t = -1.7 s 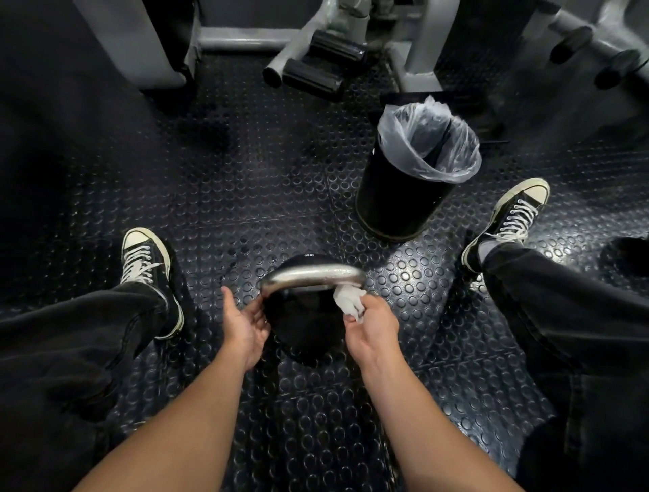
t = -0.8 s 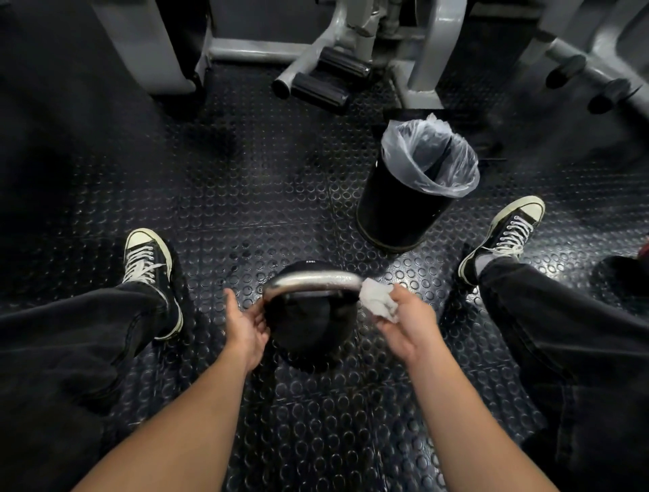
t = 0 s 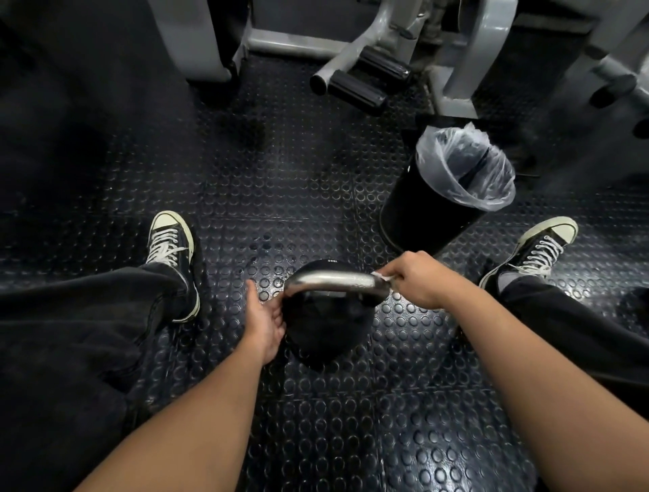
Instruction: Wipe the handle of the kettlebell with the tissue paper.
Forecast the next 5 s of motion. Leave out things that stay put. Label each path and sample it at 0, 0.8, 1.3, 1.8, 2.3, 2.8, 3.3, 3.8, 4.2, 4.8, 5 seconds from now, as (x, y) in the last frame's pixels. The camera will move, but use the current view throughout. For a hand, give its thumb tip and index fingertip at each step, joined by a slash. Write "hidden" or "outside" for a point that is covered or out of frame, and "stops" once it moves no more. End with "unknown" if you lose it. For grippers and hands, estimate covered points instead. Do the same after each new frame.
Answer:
white tissue paper: (382, 277) (368, 274) (385, 283) (376, 281) (383, 287) (377, 293) (380, 282) (379, 286) (377, 285) (370, 290) (375, 293)
right hand: (399, 279)/(369, 281) (387, 276)/(356, 271) (407, 295)/(380, 269) (397, 308)/(379, 264) (397, 326)/(390, 274) (391, 331)/(384, 281) (393, 311)/(381, 268) (390, 320)/(383, 273) (389, 321)/(384, 271) (382, 327)/(376, 275) (385, 330)/(381, 279)

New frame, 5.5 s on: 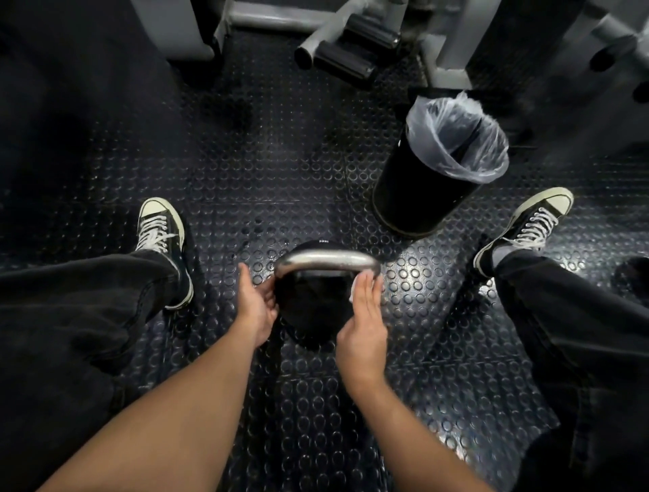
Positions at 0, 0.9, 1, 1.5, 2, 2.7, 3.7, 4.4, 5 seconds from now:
white tissue paper: (355, 288) (350, 286) (347, 287) (345, 286) (346, 286) (348, 287) (349, 284) (376, 278) (339, 248)
right hand: (363, 320)/(366, 272) (369, 283)/(364, 270) (368, 281)/(360, 272) (367, 278)/(357, 268) (367, 279)/(361, 271) (349, 290)/(351, 284) (346, 287)/(350, 278) (384, 286)/(395, 272) (357, 248)/(343, 208)

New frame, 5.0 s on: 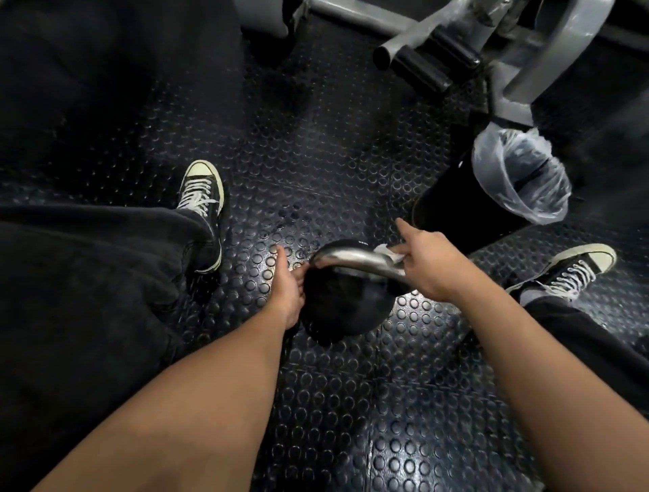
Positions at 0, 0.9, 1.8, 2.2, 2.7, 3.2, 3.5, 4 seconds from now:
white tissue paper: (388, 254) (402, 258) (411, 268) (404, 259) (422, 274) (400, 264) (400, 262) (409, 256)
right hand: (409, 258)/(402, 215) (417, 290)/(406, 221) (414, 304)/(404, 244) (406, 292)/(405, 229) (428, 310)/(399, 272) (402, 297)/(375, 278) (402, 295)/(374, 278) (412, 288)/(384, 271)

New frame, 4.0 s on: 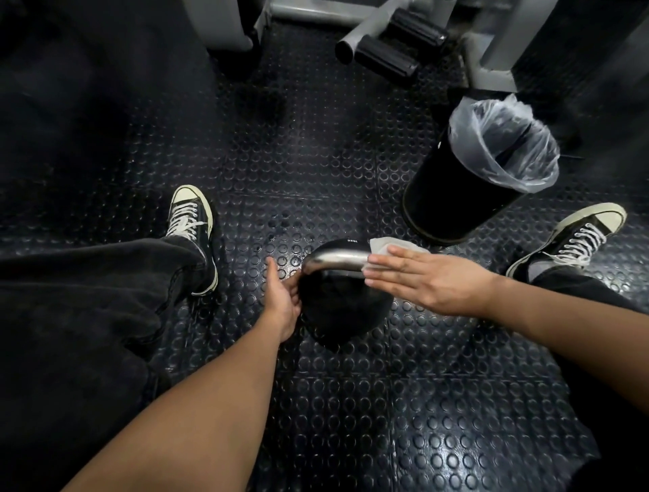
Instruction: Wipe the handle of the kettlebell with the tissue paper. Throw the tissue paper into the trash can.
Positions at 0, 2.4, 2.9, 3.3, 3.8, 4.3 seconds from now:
white tissue paper: (393, 249) hidden hidden hidden (407, 278) (437, 157)
left hand: (269, 257)/(308, 271) (271, 257)/(308, 272) (270, 257)/(310, 271) (273, 257)/(312, 272) (291, 228)/(310, 263) (266, 134)/(284, 62)

